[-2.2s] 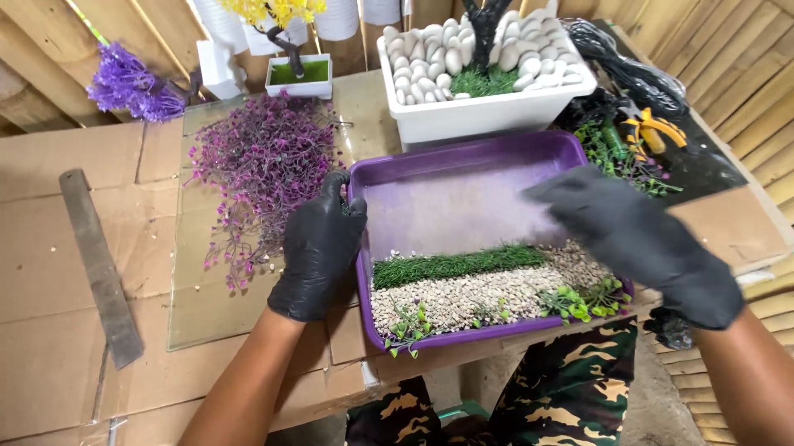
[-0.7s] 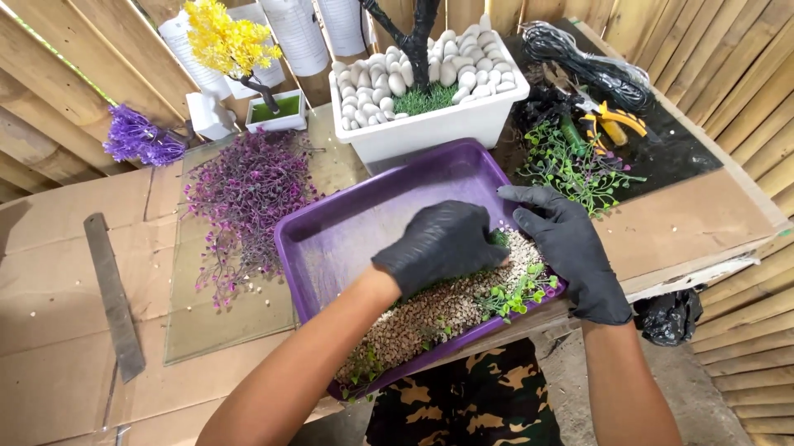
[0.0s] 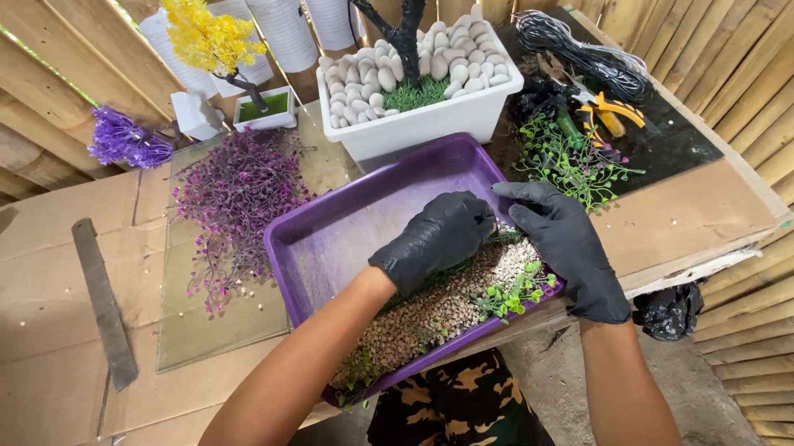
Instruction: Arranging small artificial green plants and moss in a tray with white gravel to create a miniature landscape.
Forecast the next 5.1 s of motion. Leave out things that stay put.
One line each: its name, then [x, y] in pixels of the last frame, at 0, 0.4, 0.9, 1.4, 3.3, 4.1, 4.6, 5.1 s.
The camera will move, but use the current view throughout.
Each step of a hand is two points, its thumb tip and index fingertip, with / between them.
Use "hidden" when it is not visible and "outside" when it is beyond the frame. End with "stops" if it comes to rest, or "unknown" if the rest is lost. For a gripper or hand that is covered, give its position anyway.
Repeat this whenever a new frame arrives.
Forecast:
purple tray with gravel and grass strip: [409, 263] [411, 262] [412, 259] [415, 258] [402, 333] [244, 339] [222, 393] [199, 386]
pile of purple artificial foliage: [238, 201] [238, 201] [238, 201] [238, 201] [238, 201] [238, 201] [246, 196] [339, 234]
left hand: [495, 231]/[492, 222] [491, 244]/[492, 237] [473, 255]/[478, 249] [328, 347]/[315, 314] [362, 428]/[339, 418] [117, 414]/[125, 384] [34, 399]/[44, 376] [63, 416]/[71, 398]
right hand: [505, 208]/[495, 186] [507, 209]/[498, 188] [506, 208]/[495, 187] [513, 209]/[501, 187] [520, 404]/[544, 378] [510, 350]/[477, 327] [183, 195]/[197, 151] [294, 260]/[281, 231]

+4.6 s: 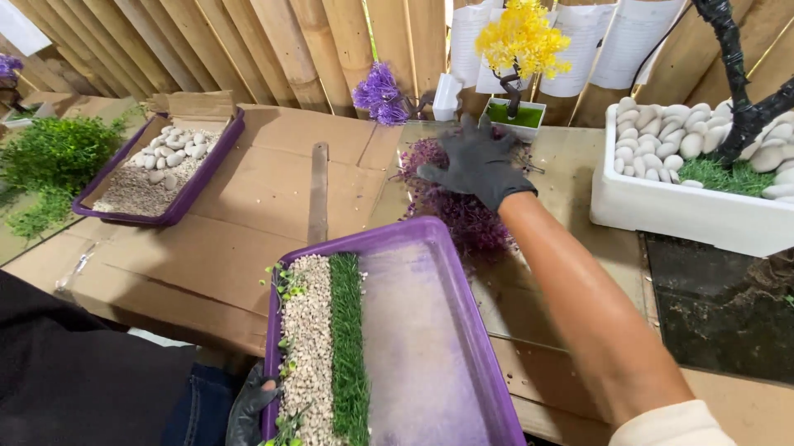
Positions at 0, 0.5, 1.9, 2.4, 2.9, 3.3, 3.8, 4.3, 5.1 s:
purple tray with gravel and grass strip: [385, 353] [364, 333] [435, 249] [429, 233] [425, 219] stops
pile of purple artificial foliage: [462, 192] [543, 273] [663, 308] stops
left hand: [278, 279]/[282, 262] [280, 299]/[283, 287] [344, 239]/[354, 241] [363, 226]/[359, 216] [434, 221]/[442, 191] [431, 239]/[436, 204] [452, 214]/[441, 176] [469, 209]/[455, 163] [477, 312]/[487, 281]
right hand: [421, 169]/[444, 136] [490, 274]/[485, 240] [532, 327]/[519, 301] [497, 322]/[495, 302] [492, 332]/[486, 296] [573, 414]/[550, 371] [612, 444]/[588, 400] [533, 425]/[527, 379] [527, 389]/[513, 351]

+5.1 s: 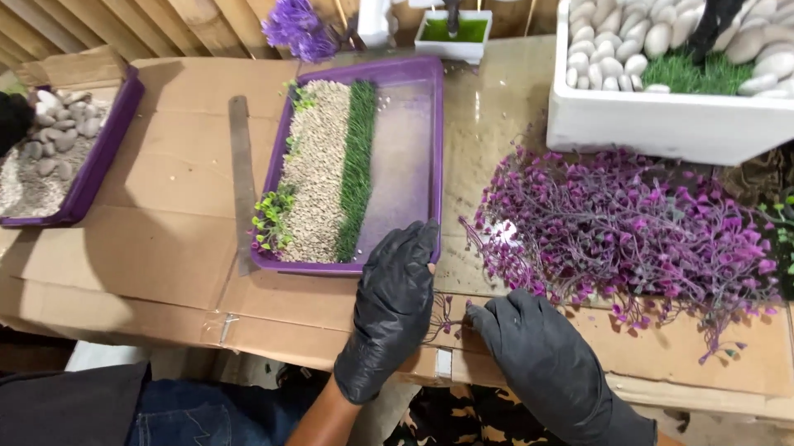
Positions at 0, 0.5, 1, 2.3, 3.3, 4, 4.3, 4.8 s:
small purple artificial sprig: [444, 320] [466, 321] [590, 277] hidden hidden hidden hidden hidden
small purple bonsai in white pot: [325, 27] [325, 27] [325, 27] outside outside outside outside outside
left hand: [425, 268]/[433, 232] [416, 263]/[432, 230] [408, 248]/[419, 226] [385, 10]/outside [401, 38]/[405, 40] [395, 15]/[381, 33] [448, 43]/[453, 64] [595, 254]/[600, 201]
right hand: [494, 334]/[475, 299] [510, 337]/[502, 304] [622, 306]/[622, 297] [586, 295]/[597, 258] [584, 295]/[592, 253] [583, 286]/[591, 248] [601, 291]/[611, 255] [619, 300]/[621, 275]

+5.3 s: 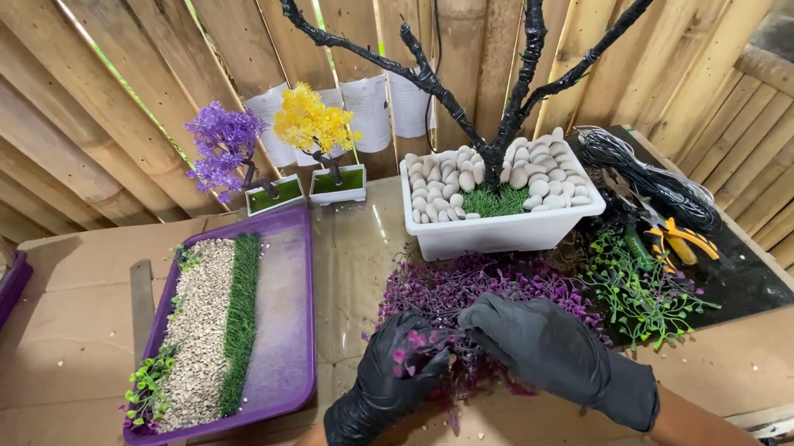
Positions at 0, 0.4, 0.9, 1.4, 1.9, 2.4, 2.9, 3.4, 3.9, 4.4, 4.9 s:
pile of purple artificial foliage: [490, 310] [490, 310] [490, 310] [490, 310] [474, 326] [474, 333] [467, 334] [474, 327] [462, 329] stops
purple-budded artificial sprig: [424, 347] [419, 348] [413, 346] [382, 322] hidden hidden hidden hidden hidden hidden hidden
left hand: [438, 353]/[424, 329] [445, 345]/[443, 328] [435, 343]/[433, 335] [411, 318]/[395, 341] [397, 304]/[386, 338] [456, 358]/[462, 300] [432, 339]/[438, 290] [443, 352]/[453, 296] [438, 344]/[439, 305] stops
right hand: [474, 334]/[466, 318] [455, 342]/[455, 341] [460, 342]/[457, 332] [483, 316]/[476, 305] [483, 282]/[486, 252] [493, 276]/[480, 260] [497, 273]/[496, 263] [533, 252]/[525, 242] [678, 252]/[684, 244] [591, 269]/[594, 231] [623, 229]/[616, 223]

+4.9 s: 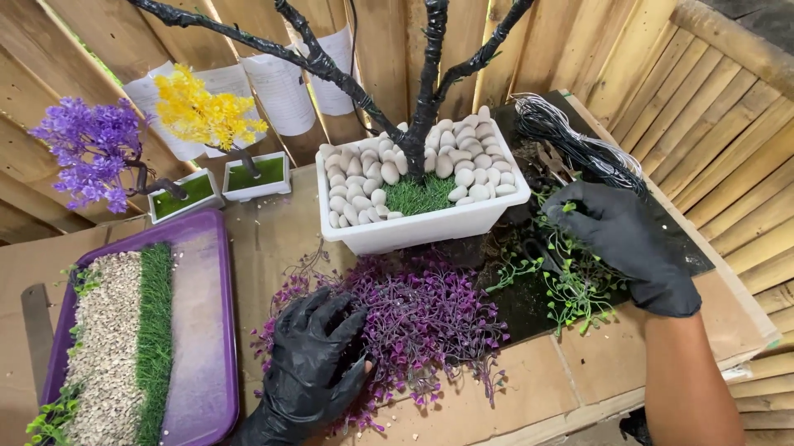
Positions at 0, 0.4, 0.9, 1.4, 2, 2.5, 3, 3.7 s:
pile of purple artificial foliage: [395, 328] [395, 328] [421, 328] [373, 334] [353, 335] stops
bunch of green artificial sprigs: [568, 263] [574, 260] [576, 264] [577, 267] [613, 247] [598, 258] [592, 263] [577, 272]
left hand: [368, 359]/[363, 309] [365, 349]/[361, 306] [383, 381]/[386, 325] [493, 365]/[489, 349] [509, 310]/[492, 297] [494, 297]/[488, 294] [503, 266]/[503, 287] [513, 289]/[509, 258]
right hand: [549, 218]/[543, 210] [572, 194]/[562, 202] [566, 198]/[561, 204] [569, 195]/[567, 205] [639, 170]/[614, 197] [598, 184]/[576, 207] [610, 182]/[574, 194] [604, 183]/[589, 170]

